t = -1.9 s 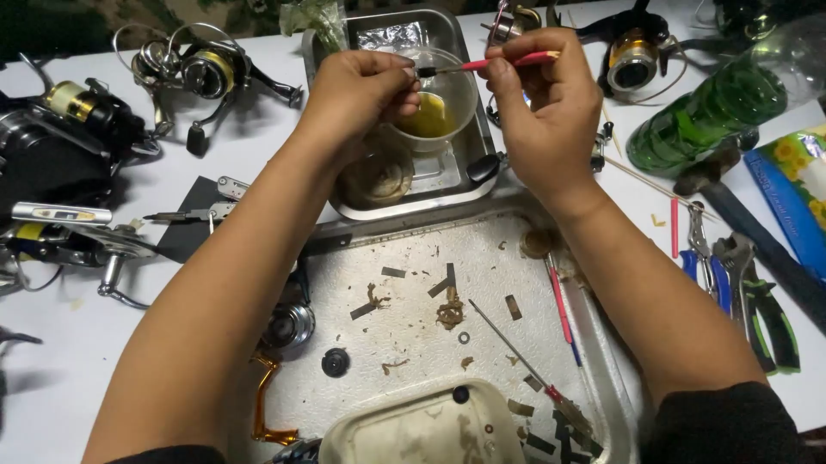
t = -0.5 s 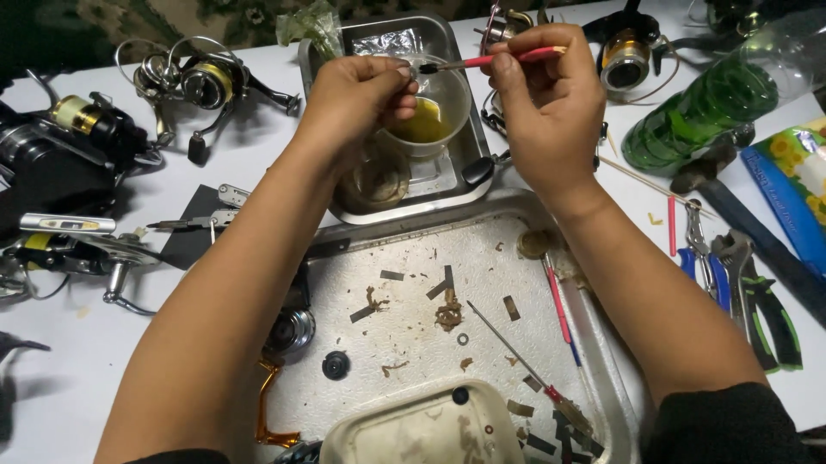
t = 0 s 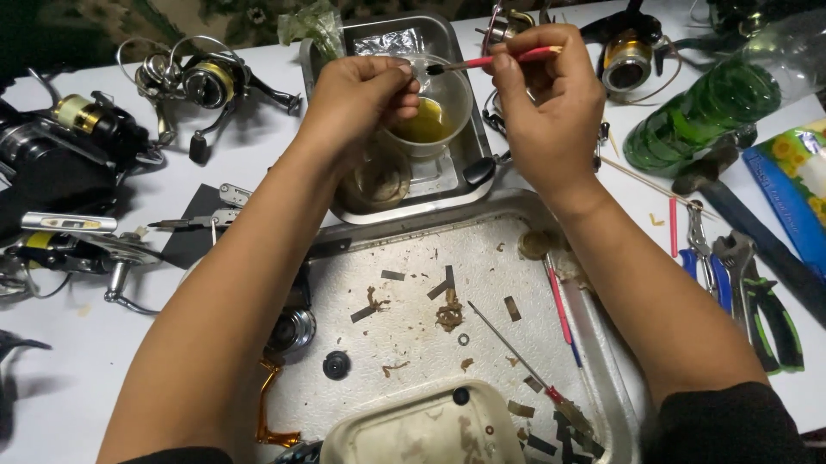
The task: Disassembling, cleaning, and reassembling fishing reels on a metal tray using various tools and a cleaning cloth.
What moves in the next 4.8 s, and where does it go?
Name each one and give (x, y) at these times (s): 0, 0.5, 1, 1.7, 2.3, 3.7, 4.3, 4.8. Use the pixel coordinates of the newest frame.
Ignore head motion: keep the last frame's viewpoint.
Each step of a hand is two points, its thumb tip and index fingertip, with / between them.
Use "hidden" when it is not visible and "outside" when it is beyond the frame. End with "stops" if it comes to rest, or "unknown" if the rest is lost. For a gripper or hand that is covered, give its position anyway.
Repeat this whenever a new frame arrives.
red-handled paintbrush: (493, 59) (497, 61) (496, 60) (500, 61) (490, 67) (450, 122) stops
small silver bearing: (414, 72) (409, 75) (418, 73) (417, 74) (416, 75) (384, 171) (389, 205) hidden
stained white tissue: hidden hidden hidden hidden hidden (605, 274) (623, 262) (493, 320)
left hand: (408, 70)/(417, 76) (407, 73)/(410, 63) (414, 70)/(420, 72) (415, 76)/(419, 79) (411, 74)/(417, 71) (369, 176)/(388, 164) (377, 210)/(385, 197) (462, 304)/(465, 284)
right hand: (500, 55)/(512, 45) (505, 54)/(518, 48) (506, 54)/(522, 46) (511, 56)/(528, 48) (497, 62)/(510, 54) (624, 178)/(624, 178) (656, 258)/(657, 254) (534, 245)/(534, 244)

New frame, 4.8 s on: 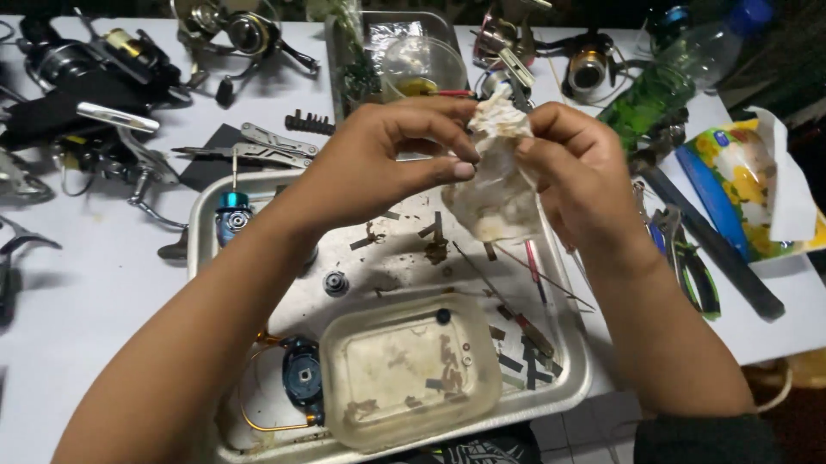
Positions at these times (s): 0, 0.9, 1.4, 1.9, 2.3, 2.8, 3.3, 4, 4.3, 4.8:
stained white tissue: (493, 174) (392, 165) (394, 165) (436, 188) (412, 194) (423, 182) (426, 184) stops
thin wooden stick: (542, 276) (481, 276) (589, 210) (586, 215) (581, 222) stops
left hand: (469, 170)/(472, 157) (357, 142)/(384, 127) (370, 131)/(375, 124) (405, 159)/(417, 147) (402, 152)/(403, 118) (411, 182)/(416, 159) (404, 170)/(415, 152) (411, 168)/(417, 152) (412, 165)/(415, 160) (397, 153)/(389, 150)
right hand: (521, 147)/(521, 144) (529, 291)/(524, 278) (603, 261)/(606, 257) (477, 159)/(470, 137) (415, 165)/(412, 139) (443, 153)/(431, 147) (442, 157)/(427, 158) (435, 172)/(432, 176) (441, 160)/(439, 178) (441, 157)/(437, 174)

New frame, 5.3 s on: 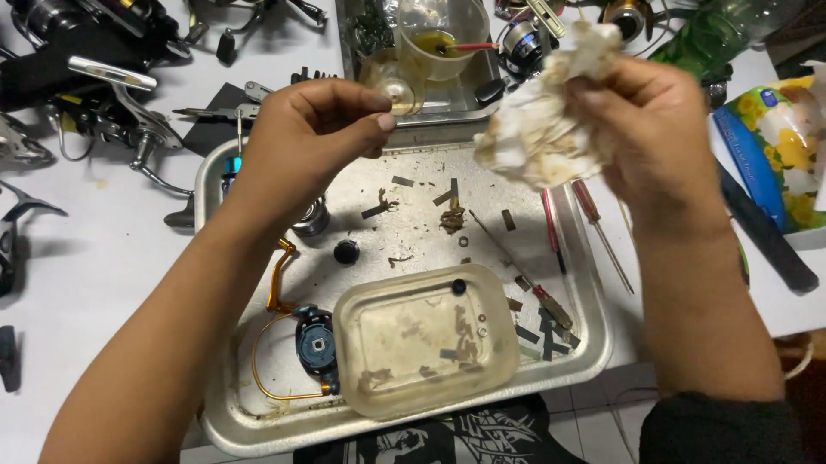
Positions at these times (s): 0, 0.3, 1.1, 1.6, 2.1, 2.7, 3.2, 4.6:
small silver bearing: (392, 111) (386, 121) (388, 130) (389, 135) (407, 170) (474, 159) (488, 170) (487, 166)
stained white tissue: (545, 122) (628, 188) (650, 233) stops
blue reel body with shaft: (232, 174) (232, 174) (232, 174) (232, 174) (232, 174) (232, 174) (273, 177) (285, 81)
left hand: (391, 123)/(389, 113) (384, 128)/(386, 116) (392, 150)/(399, 103) (321, 139)/(319, 157) (259, 194)/(262, 179) (203, 179)/(197, 175) (274, 164)/(233, 168) (311, 102)/(292, 49)
right hand: (567, 96)/(567, 90) (643, 160)/(638, 144) (431, 140)/(424, 116) (398, 145)/(391, 133) (415, 175)/(415, 165) (478, 175)/(475, 142) (486, 181)/(483, 155) (486, 179)/(484, 157)

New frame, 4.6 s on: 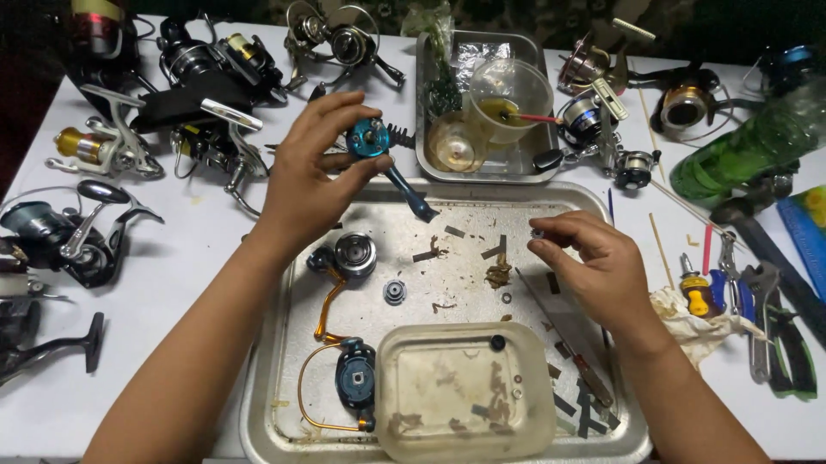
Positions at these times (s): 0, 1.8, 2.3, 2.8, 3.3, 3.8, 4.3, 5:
small silver bearing: (537, 233) (568, 210) (565, 209) (493, 255) (477, 262) (462, 269) stops
blue reel body with shaft: (369, 142) hidden hidden (353, 165) (359, 160) (362, 167) (366, 173) (369, 174)
small metal bushing: (518, 393) (518, 393) (518, 393) (518, 393) (518, 393) (518, 393) (509, 369) (494, 326)
right hand: (533, 244)/(534, 224) (564, 215)/(575, 197) (557, 215)/(567, 199) (492, 259)/(491, 256) (454, 270)/(454, 265) (501, 279)/(499, 269) (538, 394)/(538, 409) (497, 331)/(501, 335)

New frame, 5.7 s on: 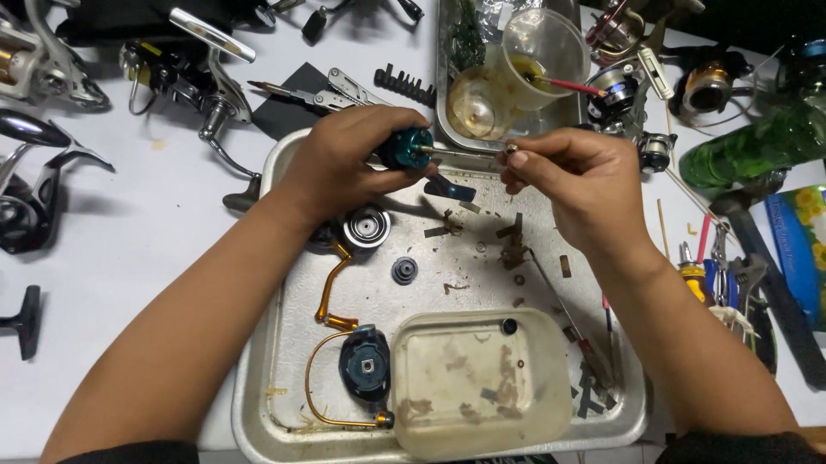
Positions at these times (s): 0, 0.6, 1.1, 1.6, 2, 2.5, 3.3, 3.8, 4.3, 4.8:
blue reel body with shaft: (410, 150) (412, 153) (413, 154) (412, 152) (413, 154) (412, 155) (415, 156) (420, 162) stops
small metal bushing: (511, 150) (502, 162) (505, 157) (502, 156) (488, 162) (485, 167) (439, 161) (446, 162) stops
left hand: (434, 163)/(428, 124) (434, 170)/(432, 131) (438, 173)/(435, 132) (431, 169)/(433, 131) (434, 171)/(435, 132) (433, 173)/(433, 134) (437, 179)/(430, 131) (435, 182)/(431, 136) stops
right hand: (511, 159)/(515, 150) (498, 179)/(509, 151) (505, 172)/(515, 148) (495, 172)/(504, 141) (485, 180)/(495, 152) (482, 178)/(490, 155) (437, 169)/(439, 149) stops

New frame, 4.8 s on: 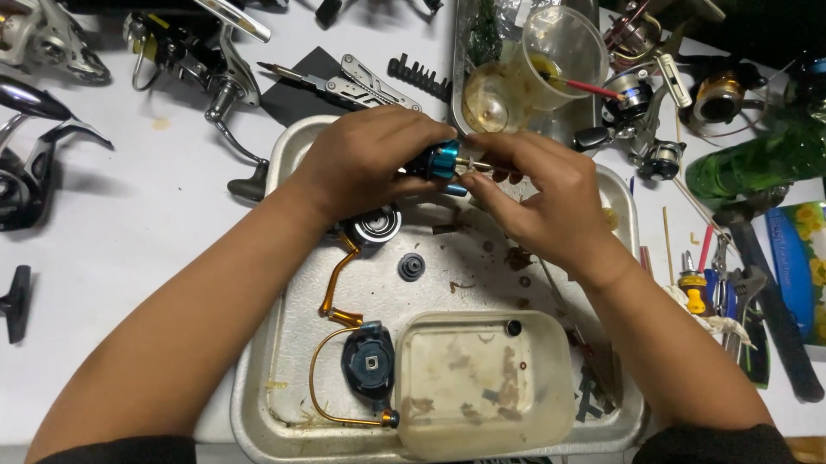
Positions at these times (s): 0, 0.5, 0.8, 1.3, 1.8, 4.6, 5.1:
small metal bushing: (471, 164) (470, 162) (465, 162) (467, 161) (507, 152) hidden hidden
right hand: (464, 167)/(465, 144) (467, 167)/(465, 151) (466, 165)/(464, 152) (461, 159)/(465, 152) (498, 158)/(510, 150) (443, 221)/(442, 208) (397, 457)/(335, 326)

